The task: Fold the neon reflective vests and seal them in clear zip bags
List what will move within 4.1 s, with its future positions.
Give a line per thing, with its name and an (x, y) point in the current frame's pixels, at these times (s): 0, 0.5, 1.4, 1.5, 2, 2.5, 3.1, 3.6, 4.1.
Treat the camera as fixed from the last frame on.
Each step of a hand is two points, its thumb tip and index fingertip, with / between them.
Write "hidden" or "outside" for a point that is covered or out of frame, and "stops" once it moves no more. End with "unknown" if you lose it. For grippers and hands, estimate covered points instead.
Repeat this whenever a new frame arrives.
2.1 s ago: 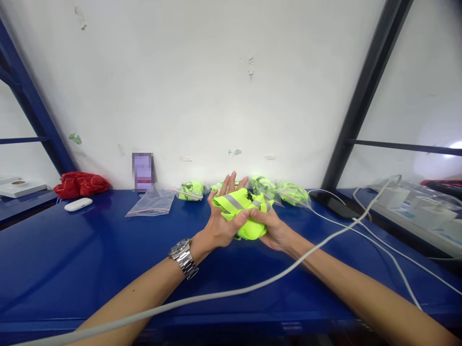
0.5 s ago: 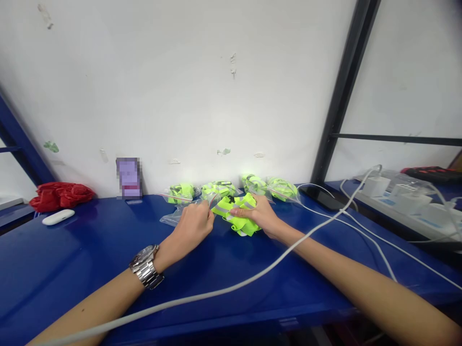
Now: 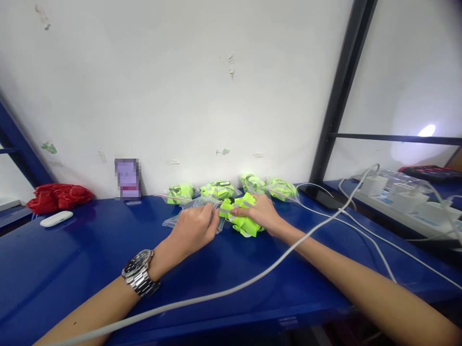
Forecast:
neon reflective vest: (241, 215) (240, 219) (236, 229) (236, 230) (233, 237) (237, 237) (231, 244) (236, 241) (188, 238)
clear zip bag: (188, 212) (212, 215) (182, 222) (180, 222) (181, 223) (180, 226) (183, 226) stops
left hand: (218, 214)/(211, 220) (216, 235)/(219, 197) (222, 234)/(232, 198) (224, 233)/(233, 198) (222, 238)/(240, 206) (224, 245)/(241, 207) (225, 253)/(240, 203) (229, 257)/(241, 204) (225, 249)/(244, 206)

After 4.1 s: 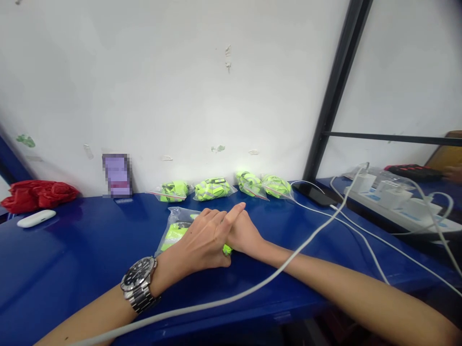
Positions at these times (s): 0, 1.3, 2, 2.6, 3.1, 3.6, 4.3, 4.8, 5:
neon reflective vest: (184, 237) (181, 231) (178, 226) (175, 235) (170, 272) (205, 232) (211, 198) stops
clear zip bag: (180, 230) (181, 227) (178, 223) (173, 234) (152, 248) (202, 228) (215, 193) stops
left hand: (223, 248)/(242, 204) (227, 247)/(242, 203) (225, 234)/(240, 198) (241, 231)/(250, 209) (228, 243)/(244, 198) (201, 242)/(206, 213) (221, 205)/(208, 178) (225, 207)/(200, 174) (226, 209)/(195, 171)
right hand: (218, 233)/(216, 232) (218, 234)/(217, 239) (219, 226)/(216, 224) (204, 273)/(210, 252) (209, 254)/(202, 244) (215, 237)/(230, 245) (222, 214)/(224, 216) (233, 205)/(230, 200) (235, 194)/(234, 191)

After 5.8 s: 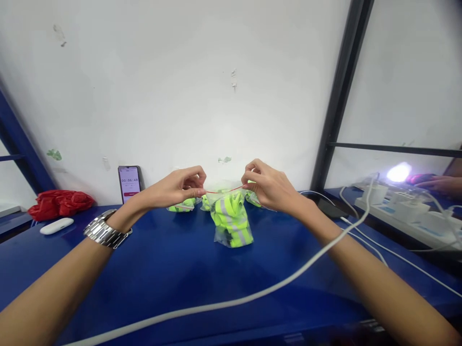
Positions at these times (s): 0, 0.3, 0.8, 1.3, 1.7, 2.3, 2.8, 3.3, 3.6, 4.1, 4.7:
neon reflective vest: (232, 219) (234, 221) (228, 217) (225, 217) (223, 214) (218, 210) (217, 211) stops
clear zip bag: (231, 217) (233, 219) (227, 215) (225, 215) (223, 212) (218, 210) (216, 211) stops
left hand: (209, 190)/(208, 188) (210, 197)/(209, 198) (208, 194)/(203, 196) (210, 193)/(207, 196) (205, 190)/(199, 192) (199, 193)/(196, 193) (193, 193)/(196, 190) (193, 195)/(197, 190) (195, 196)/(199, 192) (200, 199)/(197, 203) (195, 196)/(197, 199)
right hand: (248, 185)/(245, 187) (240, 195)/(242, 193) (244, 189)/(248, 191) (242, 191)/(243, 193) (240, 188)/(243, 188) (238, 191)/(240, 194) (237, 190)/(237, 193) (238, 191)/(240, 195) (238, 192)/(241, 196) (239, 193)/(241, 197) (237, 195)/(236, 197)

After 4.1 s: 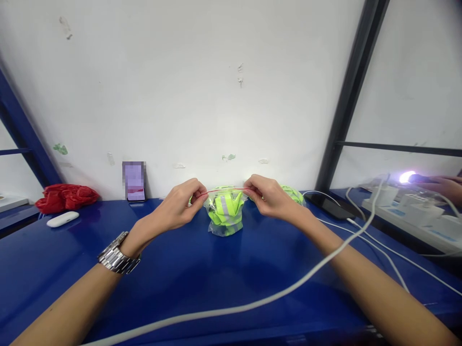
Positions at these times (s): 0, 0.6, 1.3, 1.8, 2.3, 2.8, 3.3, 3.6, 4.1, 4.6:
neon reflective vest: (226, 212) (223, 213) (224, 213) (224, 213) (220, 218) (222, 219) (223, 221) (224, 222) (226, 221) (222, 215)
clear zip bag: (225, 211) (222, 212) (224, 213) (223, 213) (220, 218) (222, 219) (223, 221) (224, 222) (226, 221) (222, 215)
left hand: (207, 197)/(204, 201) (202, 194)/(204, 197) (210, 197)/(212, 198) (211, 199)/(214, 200) (214, 205)/(216, 207) (217, 207)/(219, 208) (220, 211)/(218, 216) (220, 215)/(219, 221) (220, 215)/(219, 221) (202, 198)/(204, 205)
right hand: (247, 192)/(250, 196) (245, 194)/(244, 196) (244, 192)/(242, 196) (255, 192)/(244, 195) (248, 197)/(239, 201) (247, 201)/(239, 206) (238, 204)/(235, 208) (242, 208)/(235, 213) (240, 210)/(235, 216) (240, 195)/(240, 201)

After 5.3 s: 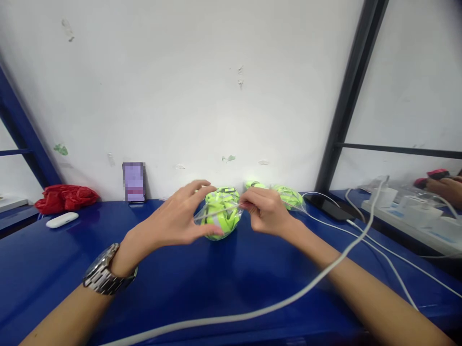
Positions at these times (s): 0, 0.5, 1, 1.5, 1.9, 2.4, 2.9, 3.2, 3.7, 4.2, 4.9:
neon reflective vest: (222, 215) (179, 244) (141, 225) (163, 201) stops
clear zip bag: (220, 215) (178, 249) (141, 228) (163, 201) stops
neon reflective vest: (184, 197) (184, 197) (173, 206) (185, 227) (207, 221) (205, 222) (209, 222) (209, 226) (219, 222) (214, 221) (218, 218)
clear zip bag: (183, 198) (183, 198) (171, 207) (183, 228) (208, 224) (206, 226) (210, 227) (209, 229) (220, 224) (214, 223) (211, 218)
left hand: (220, 229)/(217, 195) (145, 261)/(186, 243) (142, 247)/(149, 218) (170, 213)/(174, 196) (193, 232)/(192, 234) (216, 237)/(214, 245) (216, 236)/(215, 247) (210, 244)/(206, 254) (194, 225)/(196, 228) (197, 221)/(195, 209) (183, 207)/(182, 213)
right hand: (249, 204)/(244, 210) (213, 212)/(212, 210) (188, 218)/(185, 217) (213, 254)/(217, 253) (225, 240)/(231, 250) (219, 242)/(224, 258) (222, 239)/(223, 245) (231, 235)/(232, 238) (246, 220)/(252, 227) (227, 234)/(233, 222) (240, 217)/(249, 221)

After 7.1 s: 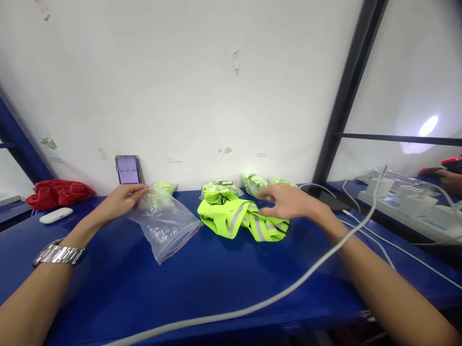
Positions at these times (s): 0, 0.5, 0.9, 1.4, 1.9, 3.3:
neon reflective vest: (238, 218) (243, 224) (250, 225) (250, 226) (250, 229) (265, 191)
clear zip bag: (165, 223) (183, 242) (189, 218) (190, 213) (191, 201) hidden
left hand: (151, 191)/(153, 195) (186, 240)/(192, 228) (192, 220)/(193, 220) (188, 217)/(197, 211) (193, 200)/(199, 200) (226, 183)/(225, 184)
right hand: (260, 212)/(257, 201) (246, 226)/(245, 220) (247, 206)/(247, 204) (245, 207)/(244, 201) (249, 210)/(243, 196) unknown

